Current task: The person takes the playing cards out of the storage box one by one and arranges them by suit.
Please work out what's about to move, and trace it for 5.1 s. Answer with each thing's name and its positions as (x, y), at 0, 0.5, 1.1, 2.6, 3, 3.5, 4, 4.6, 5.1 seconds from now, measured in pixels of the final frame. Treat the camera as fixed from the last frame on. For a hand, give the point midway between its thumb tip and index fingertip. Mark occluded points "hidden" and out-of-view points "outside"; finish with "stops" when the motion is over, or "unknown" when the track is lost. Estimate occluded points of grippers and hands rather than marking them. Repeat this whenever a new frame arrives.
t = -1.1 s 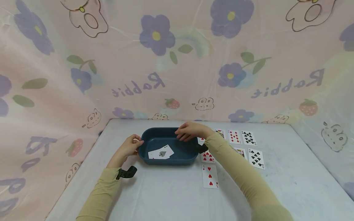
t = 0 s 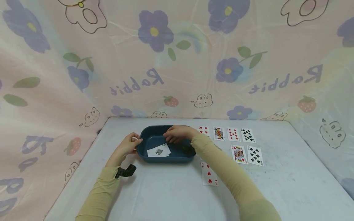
ace of spades playing card: (159, 152) (159, 151) (156, 153) (160, 154) (163, 153) (173, 140) (201, 138) (223, 147) (225, 151)
right hand: (165, 137) (162, 140) (159, 145) (162, 149) (164, 145) (178, 135) (206, 134) (229, 143) (231, 148)

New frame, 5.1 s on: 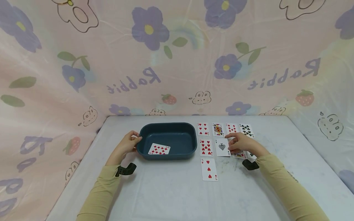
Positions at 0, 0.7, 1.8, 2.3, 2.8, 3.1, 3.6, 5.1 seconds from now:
ten of diamonds playing card: (159, 150) (159, 150) (159, 150) (159, 150) (159, 150) (158, 149) (158, 149) (168, 144)
right hand: (229, 144) (229, 144) (218, 120) (173, 127) (158, 140) (157, 144) (158, 146) (166, 136)

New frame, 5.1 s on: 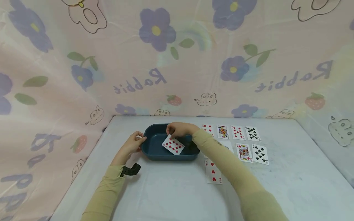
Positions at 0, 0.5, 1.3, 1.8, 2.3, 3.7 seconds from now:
ten of diamonds playing card: (173, 145) (187, 130) (229, 150) (251, 169) (252, 175) (252, 176)
right hand: (171, 137) (189, 121) (235, 140) (258, 158) (258, 166) (258, 168)

